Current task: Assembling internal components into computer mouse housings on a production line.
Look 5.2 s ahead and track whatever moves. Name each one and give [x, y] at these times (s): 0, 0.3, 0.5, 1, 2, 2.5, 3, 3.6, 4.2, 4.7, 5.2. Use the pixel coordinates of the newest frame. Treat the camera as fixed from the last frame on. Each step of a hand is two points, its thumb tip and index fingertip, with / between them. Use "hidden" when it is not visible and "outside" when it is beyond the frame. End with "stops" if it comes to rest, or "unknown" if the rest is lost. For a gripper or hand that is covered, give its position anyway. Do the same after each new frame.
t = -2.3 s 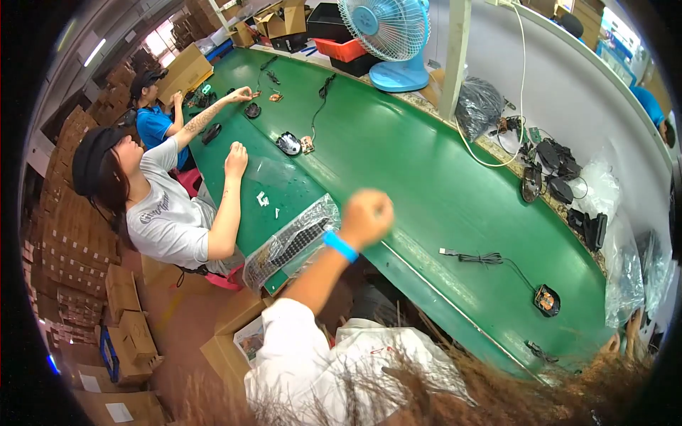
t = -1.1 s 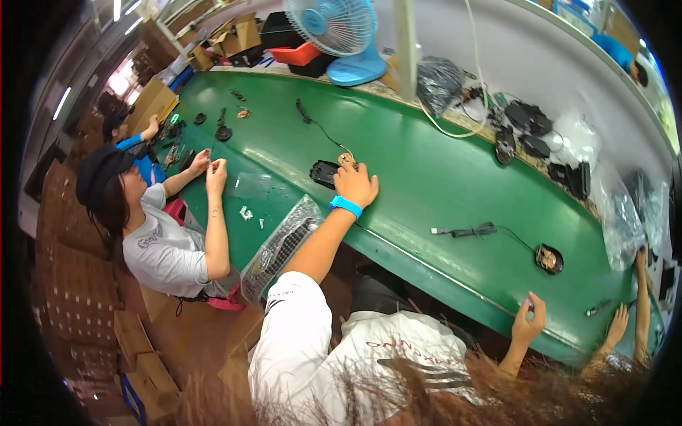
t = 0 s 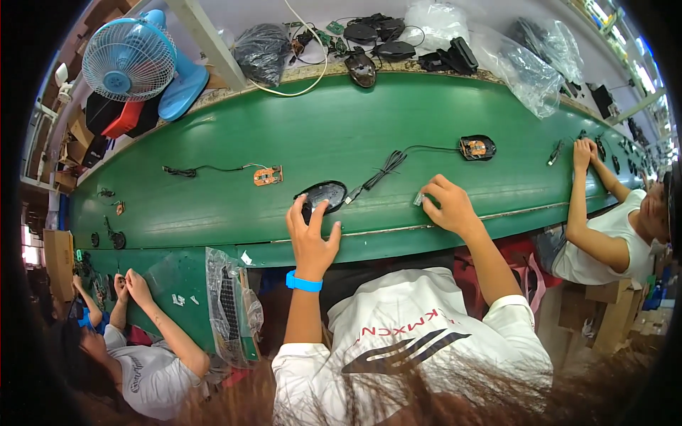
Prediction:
black mouse bottom shell: [323, 198] [325, 200] [322, 203] [313, 207] [325, 204] [334, 201] [340, 205] stops
orange mouse circuit board with USB cable: [269, 176] [269, 176] [269, 176] [269, 176] [269, 176] [269, 176] [269, 176] [285, 182] [330, 183] [338, 180] [348, 193]
small clear plastic lens: [418, 199] [402, 205] [402, 205] [325, 203] [331, 206] [338, 203] [336, 204] [336, 204] hidden hidden hidden
left hand: [332, 225]/[322, 199] [327, 217]/[310, 186] [323, 223]/[304, 191] [323, 222]/[302, 193] [327, 226]/[314, 201] [338, 226]/[331, 205] [286, 198]/[281, 176] [268, 190]/[268, 187] [318, 206]/[322, 197] [320, 221]/[318, 207] [317, 221]/[317, 218]
right hand: [425, 200]/[425, 192] [418, 203]/[417, 195] [411, 207]/[409, 198] [337, 200]/[334, 196] [352, 194]/[348, 190] [409, 196]/[404, 191] [410, 202]/[403, 192] [403, 202]/[397, 192] [330, 200]/[338, 177] [354, 196]/[351, 179] [363, 206]/[360, 191]

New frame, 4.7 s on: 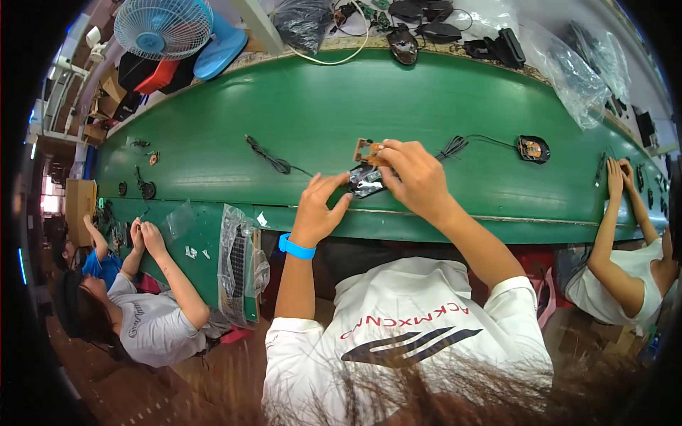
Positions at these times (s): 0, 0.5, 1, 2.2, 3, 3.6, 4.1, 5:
black mouse bottom shell: [368, 182] [368, 182] [368, 182] [381, 177] [389, 178] [394, 179] [395, 180] [402, 180]
orange mouse circuit board with USB cable: [370, 152] [382, 169] [384, 168] [399, 171] [403, 174] [399, 175] [407, 173] [411, 177]
left hand: [347, 192]/[347, 178] [345, 192]/[344, 189] [350, 194]/[349, 189] [379, 211]/[379, 186] [389, 213]/[390, 187] [387, 212]/[390, 192] [388, 214]/[394, 193] [395, 214]/[398, 193]
right hand: [385, 172]/[383, 155] [393, 184]/[392, 168] [395, 178]/[391, 166] [412, 187]/[407, 172] [415, 186]/[411, 172] [414, 184]/[406, 172] [420, 183]/[415, 168] [424, 187]/[418, 173]

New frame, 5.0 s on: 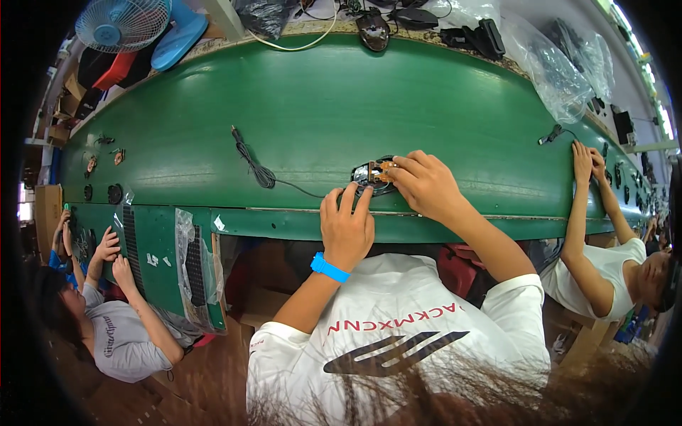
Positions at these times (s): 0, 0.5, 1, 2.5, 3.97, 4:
black mouse bottom shell: [374, 177] [377, 177] [378, 177] [393, 175] [408, 176] [409, 176]
orange mouse circuit board with USB cable: [382, 171] [378, 176] [378, 177] [391, 177] [402, 177] [402, 177]
left hand: [365, 212]/[368, 189] [371, 212]/[372, 190] [370, 213]/[374, 192] [373, 207]/[386, 189] [390, 202]/[399, 187] [390, 202]/[399, 187]
right hand: [396, 183]/[390, 168] [395, 185]/[386, 173] [397, 188]/[382, 181] [418, 199]/[406, 180] [440, 189]/[433, 178] [440, 190]/[434, 178]

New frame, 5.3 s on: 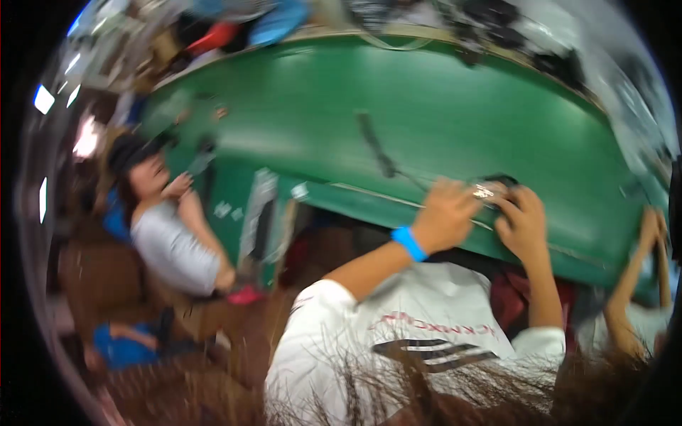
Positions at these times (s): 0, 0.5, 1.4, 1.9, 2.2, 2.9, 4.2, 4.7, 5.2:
black mouse bottom shell: [493, 190] [494, 188] [504, 185] [514, 186] [520, 188] [523, 189] [534, 193] [546, 196] [546, 196]
orange mouse circuit board with USB cable: [487, 192] [481, 189] [491, 194] [496, 195] [499, 194] [501, 195] [508, 190] [513, 177] [531, 183]
left hand: [465, 219]/[475, 202] [462, 216]/[473, 200] [464, 217]/[478, 204] [469, 212]/[481, 205] [471, 212]/[482, 205] [478, 215]/[489, 207] [490, 193]/[501, 182] [498, 192]/[513, 170] [505, 198]/[516, 169]
right hand: [504, 216]/[499, 199] [492, 213]/[490, 197] [510, 215]/[504, 202] [518, 217]/[511, 202] [523, 222]/[520, 206] [514, 221]/[511, 204] [517, 199]/[517, 185] [516, 195]/[518, 178] [527, 197]/[537, 177]

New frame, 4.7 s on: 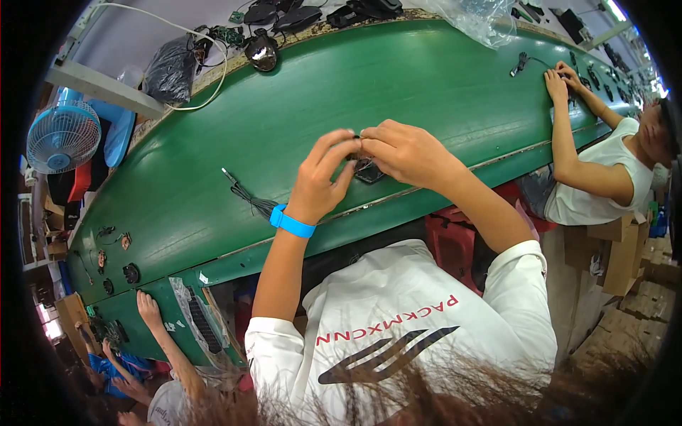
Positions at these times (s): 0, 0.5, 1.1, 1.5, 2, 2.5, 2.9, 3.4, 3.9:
black mouse bottom shell: [369, 171] [369, 171] [380, 157] [403, 147] stops
orange mouse circuit board with USB cable: [360, 147] [385, 137] [385, 124] [367, 162] [344, 177] [353, 179] [339, 171] [336, 179] [339, 179]
small clear plastic lens: hidden hidden hidden hidden hidden hidden [396, 134] [404, 149] [406, 149]
left hand: [356, 170]/[353, 142] [374, 165]/[366, 133] [380, 163]/[375, 144] [373, 179]/[363, 149] [335, 191]/[326, 170] [351, 190]/[344, 171] [330, 182]/[320, 163] [317, 191]/[311, 173] [319, 192]/[312, 174]
right hand: [377, 159]/[365, 145] [392, 151]/[389, 128] [395, 139]/[393, 114] [378, 172]/[383, 141] [359, 179]/[354, 164] [372, 176]/[366, 164] [402, 136]/[398, 128] [411, 146]/[409, 139] [428, 149]/[414, 146]

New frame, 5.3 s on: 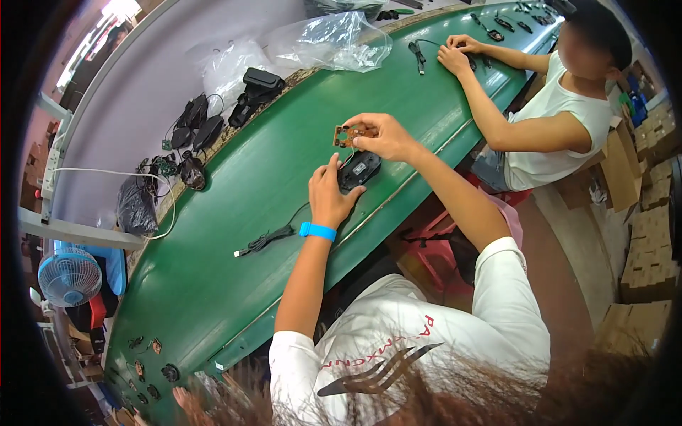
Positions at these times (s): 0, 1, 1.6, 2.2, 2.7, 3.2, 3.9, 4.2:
black mouse bottom shell: [359, 170] [391, 135] stops
orange mouse circuit board with USB cable: [353, 135] [390, 98] [399, 102] [399, 102] [401, 99] [398, 90] [390, 76] [392, 79]
left hand: [361, 190]/[337, 154] [355, 141]/[349, 135] [305, 191]/[297, 175] [289, 205]/[285, 195] [293, 199]/[289, 187] [328, 161]/[324, 147] [381, 99]/[377, 101] [384, 100]/[381, 99]
right hand: [354, 142]/[344, 127] [390, 104]/[388, 95] [424, 152]/[423, 135] [426, 150]/[426, 129] [408, 108]/[409, 96] [398, 106]/[398, 90] [391, 94]/[394, 76] [392, 98]/[394, 81]

